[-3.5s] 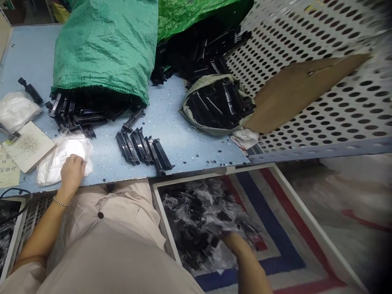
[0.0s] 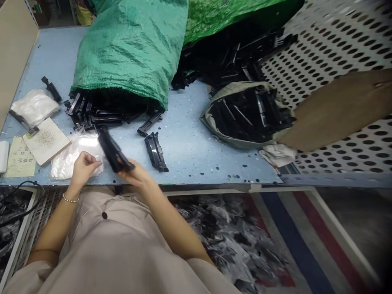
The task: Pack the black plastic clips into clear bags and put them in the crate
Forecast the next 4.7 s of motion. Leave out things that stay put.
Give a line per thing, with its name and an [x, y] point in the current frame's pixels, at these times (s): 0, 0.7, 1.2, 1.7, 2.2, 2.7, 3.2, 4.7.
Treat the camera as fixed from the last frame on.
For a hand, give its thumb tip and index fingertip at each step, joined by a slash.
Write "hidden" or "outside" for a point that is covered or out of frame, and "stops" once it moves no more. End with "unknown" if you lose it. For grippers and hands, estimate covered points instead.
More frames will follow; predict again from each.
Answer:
bunch of black plastic clips: [114, 151] [130, 169] [133, 148] [134, 174] [141, 160] [244, 239] hidden hidden
bunch of black plastic clips: [156, 152] [156, 152] [156, 152] [156, 152] [156, 152] [156, 152] [156, 152] [165, 185]
clear plastic bag: [85, 153] [102, 154] [114, 161] [127, 154] [140, 156] [242, 237] hidden hidden
clear plastic bag: hidden hidden hidden hidden hidden [128, 136] [135, 138] [174, 158]
left hand: [100, 162]/[89, 161] [99, 157]/[103, 151] [102, 159]/[103, 160] [114, 159]/[120, 142] [130, 174]/[139, 162] [131, 156]/[134, 153] [133, 147]/[131, 150] [146, 167]/[157, 154]
right hand: [119, 160]/[119, 161] [135, 182]/[138, 185] [131, 158]/[132, 160] [138, 185]/[137, 182] [140, 170]/[141, 167] [243, 252]/[258, 265] unknown

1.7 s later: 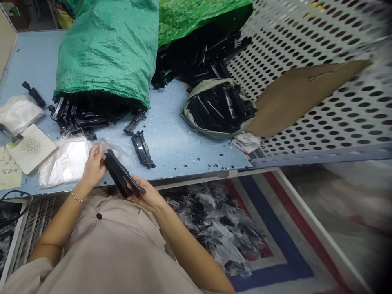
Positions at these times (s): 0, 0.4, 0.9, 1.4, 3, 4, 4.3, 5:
bunch of black plastic clips: [121, 174] [126, 160] [224, 223] hidden hidden hidden hidden hidden
bunch of black plastic clips: [143, 149] [143, 149] [143, 149] [143, 149] [153, 181] hidden hidden hidden
clear plastic bag: [115, 155] [127, 156] [223, 221] hidden hidden hidden hidden hidden
clear plastic bag: hidden hidden [115, 138] [122, 139] [157, 155] hidden hidden hidden
left hand: [103, 161]/[106, 144] [118, 175]/[125, 162] [120, 156]/[122, 153] [121, 148]/[119, 151] [134, 166]/[141, 153] [82, 162]/[78, 161] [83, 161]/[81, 163] [121, 157]/[124, 156]
right hand: [126, 185]/[126, 182] [128, 170]/[129, 166] [226, 235]/[239, 245] unknown

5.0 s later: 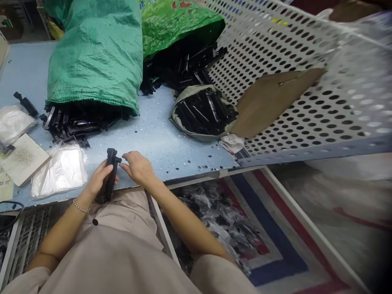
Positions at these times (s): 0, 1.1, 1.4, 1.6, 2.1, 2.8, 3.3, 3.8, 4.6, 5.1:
bunch of black plastic clips: [109, 174] [152, 158] stops
bunch of black plastic clips: hidden [120, 142] [111, 155] [109, 158] [73, 158] [97, 159] [97, 160] [140, 160] stops
bunch of black plastic clips: hidden hidden hidden hidden hidden hidden hidden hidden [93, 159] [130, 163]
left hand: [113, 165]/[117, 163] [109, 157]/[103, 141] [117, 158]/[117, 147] [111, 157]/[107, 142] [75, 155]/[76, 154] [99, 160]/[101, 155] [96, 155]/[97, 154] [91, 162]/[91, 155] [96, 154]/[96, 154] [86, 153]/[82, 146]
right hand: [120, 163]/[121, 161] [121, 145]/[120, 133] [117, 149]/[120, 143] [115, 151]/[117, 158] [98, 157]/[92, 157] [109, 156]/[108, 161] [97, 183]/[100, 180] [93, 135]/[96, 125] [99, 160]/[98, 167] [104, 136]/[103, 132]

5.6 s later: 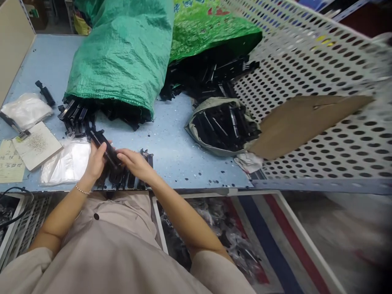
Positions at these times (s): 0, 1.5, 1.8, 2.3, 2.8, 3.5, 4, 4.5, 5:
bunch of black plastic clips: [105, 149] [115, 161] [100, 158] [92, 150] [89, 151] [89, 165] [190, 185] hidden hidden
clear plastic bag: hidden hidden [75, 161] [75, 160] [73, 160] [85, 160] [190, 189] hidden hidden
right hand: [121, 149]/[117, 151] [117, 175]/[115, 168] [106, 168]/[101, 167] [93, 159]/[93, 160] [93, 158]/[92, 158] [98, 167]/[95, 171] [199, 203]/[192, 197] unknown

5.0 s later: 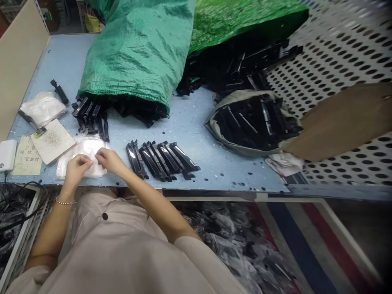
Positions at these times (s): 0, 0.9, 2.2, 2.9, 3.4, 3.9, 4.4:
bunch of black plastic clips: [154, 161] [154, 161] [154, 161] [120, 150] [107, 146] [110, 161] [127, 157]
bunch of black plastic clips: [137, 159] [120, 162] hidden hidden hidden hidden hidden
clear plastic bag: hidden hidden [91, 156] [90, 156] [90, 155] [103, 153] [122, 153]
left hand: [92, 161]/[87, 162] [92, 162]/[93, 153] [97, 160]/[96, 162] [94, 161]/[88, 159] [80, 162]/[87, 159] [102, 176]/[109, 165] [110, 174]/[114, 161]
right hand: [97, 156]/[96, 159] [127, 163]/[122, 162] unknown

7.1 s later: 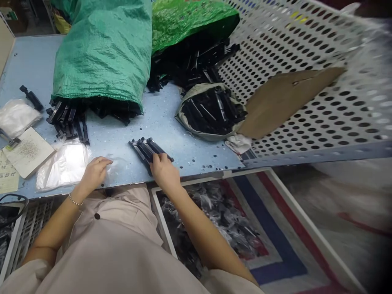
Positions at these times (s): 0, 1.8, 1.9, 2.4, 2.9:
bunch of black plastic clips: [158, 149] [158, 149] [158, 149] [104, 150] [88, 167]
left hand: [106, 165]/[113, 163] [80, 166]/[77, 169] [78, 164]/[74, 167] [76, 165]/[67, 165] [61, 169]/[64, 158]
right hand: [152, 162]/[153, 157] [207, 203]/[205, 205] [196, 176]/[196, 174] [107, 160]/[105, 161] [92, 175]/[91, 173]

